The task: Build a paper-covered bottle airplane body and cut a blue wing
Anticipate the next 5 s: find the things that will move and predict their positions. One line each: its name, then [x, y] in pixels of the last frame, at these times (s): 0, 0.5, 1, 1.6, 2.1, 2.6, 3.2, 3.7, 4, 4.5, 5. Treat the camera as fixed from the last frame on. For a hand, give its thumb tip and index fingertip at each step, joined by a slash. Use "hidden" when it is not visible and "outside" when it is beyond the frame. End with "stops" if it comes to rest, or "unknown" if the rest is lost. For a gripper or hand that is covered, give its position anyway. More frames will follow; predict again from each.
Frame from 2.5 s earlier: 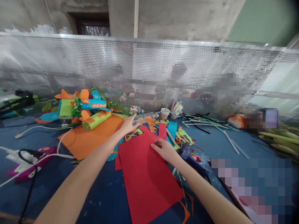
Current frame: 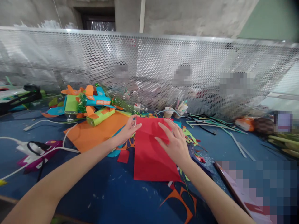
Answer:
red paper sheet: [153, 148] [155, 146] [155, 144] [155, 144] [154, 143] [163, 123] [159, 138] [154, 138] [154, 142] [143, 129] [139, 125]
clear plastic bottle: [149, 123] [155, 127] [156, 128] [155, 128] [154, 133] [174, 125] [158, 133] [152, 132] [151, 136] [145, 132] [140, 128]
left hand: [141, 124]/[140, 118] [149, 137]/[146, 121] [151, 139]/[146, 120] [150, 139]/[144, 120] [153, 140]/[149, 121] [159, 155]/[167, 142] [161, 154]/[157, 129] [159, 152]/[159, 133] [157, 160]/[159, 136] [140, 121]/[146, 123] [135, 116]/[141, 119]
right hand: [159, 136]/[160, 124] [159, 137]/[161, 122] [159, 137]/[162, 122] [159, 138]/[163, 122] [156, 142]/[161, 124] [172, 128]/[173, 124] [153, 145]/[160, 129] [152, 147]/[158, 132] [148, 152]/[155, 133] [162, 137]/[163, 129] [151, 142]/[152, 132]

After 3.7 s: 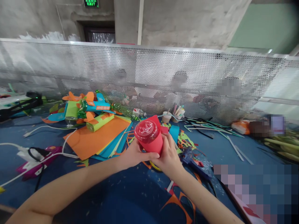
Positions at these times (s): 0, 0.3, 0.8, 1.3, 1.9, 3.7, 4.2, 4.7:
red paper sheet: [152, 142] [152, 146] [141, 133] [138, 130] [140, 132] [145, 140] [148, 136] [146, 136]
clear plastic bottle: [150, 136] [148, 139] [143, 136] [139, 132] [140, 134] [145, 142] [148, 138] [146, 138]
left hand: [157, 156]/[156, 137] [155, 164]/[156, 140] [138, 125]/[144, 127] [134, 121]/[139, 124] [137, 127]/[142, 126] [144, 134]/[146, 131] [147, 135]/[147, 128] [145, 134]/[143, 126]
right hand: [150, 151]/[155, 136] [146, 156]/[153, 137] [160, 141]/[161, 133] [149, 146]/[150, 136] [149, 143]/[149, 141] unknown

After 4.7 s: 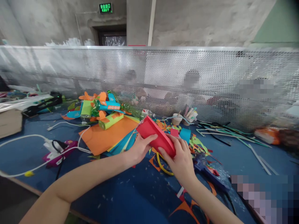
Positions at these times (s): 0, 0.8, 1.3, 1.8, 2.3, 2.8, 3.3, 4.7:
red paper sheet: [156, 137] [149, 140] [148, 141] [147, 142] [154, 144] [144, 162] stops
clear plastic bottle: [156, 139] [149, 144] [149, 146] [148, 145] [154, 146] [144, 163] stops
left hand: [156, 135]/[153, 127] [145, 131]/[145, 129] [146, 131]/[145, 130] [143, 132]/[142, 131] [142, 129]/[142, 127] [133, 153]/[141, 149] [135, 154]/[140, 149] [131, 159]/[138, 142]
right hand: [162, 147]/[166, 135] [160, 153]/[154, 140] [157, 156]/[151, 143] [150, 160]/[151, 142] [163, 153]/[159, 137] [158, 170]/[150, 152] [154, 166]/[150, 152] [152, 159]/[150, 150]

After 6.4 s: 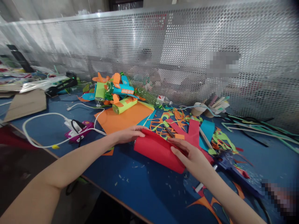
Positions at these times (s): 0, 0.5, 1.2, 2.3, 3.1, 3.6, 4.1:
left hand: [146, 137]/[151, 132] [145, 136]/[149, 137] [144, 138]/[150, 139] [142, 145]/[147, 140] [142, 146]/[151, 139] stops
right hand: [172, 147]/[168, 140] [174, 147]/[167, 141] [173, 148]/[165, 144] stops

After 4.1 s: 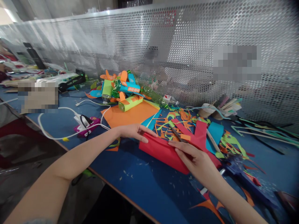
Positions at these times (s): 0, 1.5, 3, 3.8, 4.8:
red paper sheet: [164, 153] [164, 151] [167, 142] stops
clear plastic bottle: [164, 154] [165, 154] [168, 144] stops
left hand: [148, 143]/[158, 137] [145, 144]/[154, 139] [149, 135]/[157, 126] unknown
right hand: [177, 150]/[169, 144] [177, 152]/[168, 144] [182, 155]/[172, 140] stops

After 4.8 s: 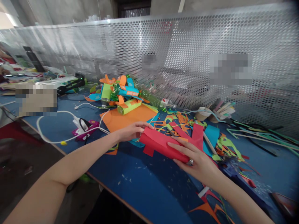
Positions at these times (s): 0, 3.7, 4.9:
red paper sheet: [164, 144] [161, 126] [162, 133]
clear plastic bottle: [165, 146] [163, 125] [164, 132]
blue hot glue gun: [241, 177] [221, 136] [196, 146]
left hand: [145, 131]/[152, 129] [156, 138]/[160, 119] [157, 145]/[163, 126]
right hand: [178, 157]/[169, 144] [211, 141]/[209, 140] [186, 146]/[185, 153]

